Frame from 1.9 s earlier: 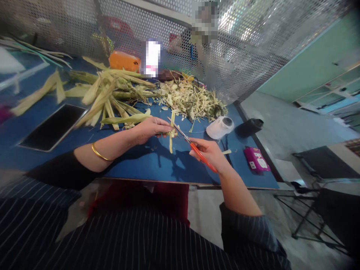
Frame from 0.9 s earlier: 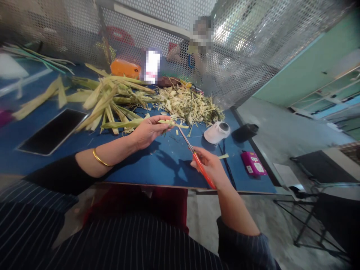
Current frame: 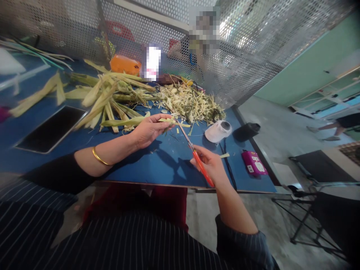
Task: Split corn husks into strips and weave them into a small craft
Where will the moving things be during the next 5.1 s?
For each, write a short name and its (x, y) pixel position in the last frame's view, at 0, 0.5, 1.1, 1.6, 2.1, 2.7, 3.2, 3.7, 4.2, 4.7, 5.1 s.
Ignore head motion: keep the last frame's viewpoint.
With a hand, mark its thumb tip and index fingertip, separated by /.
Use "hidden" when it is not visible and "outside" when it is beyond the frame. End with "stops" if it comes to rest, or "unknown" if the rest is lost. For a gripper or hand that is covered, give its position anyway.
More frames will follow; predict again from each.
red and yellow scissors: (195, 153) (195, 154) (194, 154) (187, 155) stops
small woven husk craft: (170, 121) (170, 121) (167, 117) (166, 117) (162, 114) (162, 114) (163, 112) (163, 113) (163, 116) (164, 114) (161, 112)
left hand: (171, 124)/(172, 118) (171, 124)/(171, 118) (168, 118)/(168, 114) (167, 117)/(166, 115) (157, 100)/(162, 110) (161, 105)/(163, 116) (168, 114)/(170, 118) (168, 114)/(168, 118) (163, 107)/(166, 116) (165, 110)/(165, 116) (165, 113)/(161, 115)
right hand: (189, 160)/(189, 148) (189, 160)/(189, 149) (191, 157)/(193, 146) (188, 150)/(192, 149) (163, 121)/(165, 129) (166, 122)/(166, 128) (165, 118)/(162, 125) (162, 122)/(161, 129) (163, 122)/(163, 128) stops

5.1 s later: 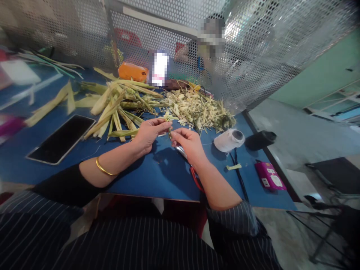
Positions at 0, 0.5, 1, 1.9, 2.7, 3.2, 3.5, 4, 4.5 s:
small woven husk craft: (169, 122) (169, 124) (169, 125) (169, 125) (170, 127) (169, 127) (169, 128) (170, 128) (177, 136)
left hand: (174, 123)/(169, 125) (177, 127)/(169, 129) (176, 128)/(169, 131) (176, 128)/(168, 130) (177, 129)/(169, 134) (178, 129)/(168, 133) (176, 131)/(167, 136) (177, 133)/(166, 139) (179, 135)/(176, 144)
right hand: (171, 132)/(172, 136) (175, 133)/(176, 140) (174, 134)/(176, 140) (174, 132)/(175, 138) (174, 133)/(174, 138) (171, 135)/(173, 140) (170, 137)/(175, 142) (180, 129)/(178, 132) (179, 129)/(180, 128)

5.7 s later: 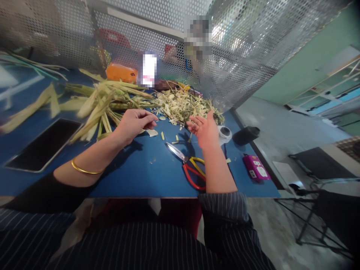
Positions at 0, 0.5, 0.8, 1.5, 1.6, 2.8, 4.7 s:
broad pale green corn husk: (118, 132) (118, 132) (118, 132) (137, 126) (139, 128) (162, 118) (155, 116)
left hand: (158, 117)/(158, 120) (160, 121)/(160, 125) (156, 116)/(156, 120) (149, 130)/(141, 129) (145, 131)/(141, 130) (154, 176)/(154, 171) (134, 98)/(126, 85)
right hand: (208, 109)/(194, 115) (183, 129)/(181, 119) (167, 137)/(163, 137) (169, 126)/(170, 122) (166, 129)/(167, 122) (181, 124)/(178, 127) (177, 121)/(176, 126)

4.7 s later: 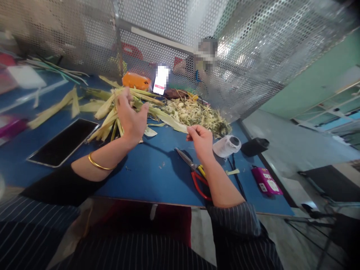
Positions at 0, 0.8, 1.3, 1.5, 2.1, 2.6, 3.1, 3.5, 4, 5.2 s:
red and yellow scissors: (195, 170) (195, 170) (195, 170) (195, 170) (195, 169) (196, 157) (191, 152) (191, 153) (192, 152) (194, 160)
broad pale green corn husk: (170, 121) (174, 133) (174, 132) (174, 134) (162, 131) (157, 131) (158, 134) (157, 136) (155, 137) (173, 138)
left hand: (151, 104)/(145, 91) (173, 134)/(168, 139) (173, 131)/(169, 136) (172, 132)/(169, 137) (168, 126)/(167, 132) (168, 123)/(165, 127) (169, 127)/(169, 131) (170, 129)/(169, 133) (170, 131)/(168, 133) (163, 130)/(168, 122)
right hand: (188, 127)/(187, 132) (179, 131)/(181, 138) (184, 130)/(184, 138) (184, 130)/(185, 137) (206, 183)/(199, 162) (192, 169)/(194, 151) (186, 156)/(187, 145) (185, 156)/(186, 146) (188, 158)/(189, 149) (173, 129)/(175, 137)

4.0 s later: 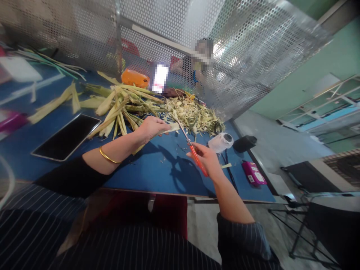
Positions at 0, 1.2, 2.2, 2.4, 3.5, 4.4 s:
red and yellow scissors: (191, 147) (194, 154) stops
broad pale green corn husk: (159, 133) (174, 134) (178, 129) (181, 129) (169, 129) (158, 134)
left hand: (171, 128)/(169, 130) (164, 127)/(168, 119) (177, 136)/(172, 138) (179, 142)/(179, 140) (168, 118)/(166, 123) (162, 110)/(155, 124)
right hand: (188, 153)/(188, 145) (174, 127)/(175, 134) (181, 122)/(181, 128) (184, 121)/(184, 127) (167, 130)/(170, 134) (163, 132)/(166, 135)

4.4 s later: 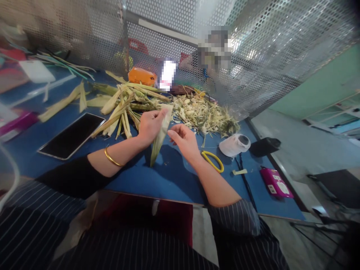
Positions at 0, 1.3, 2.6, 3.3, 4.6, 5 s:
broad pale green corn husk: (161, 134) (168, 143) (171, 136) stops
left hand: (167, 108)/(159, 123) (175, 122)/(168, 133) (178, 123)/(175, 128) (180, 126)/(174, 129) (178, 125)/(176, 129) (175, 124)/(173, 128)
right hand: (167, 132)/(170, 135) (171, 132)/(171, 131) (176, 126)/(176, 130) (176, 129)/(176, 134) (179, 126)/(178, 131) (180, 125)/(180, 130)

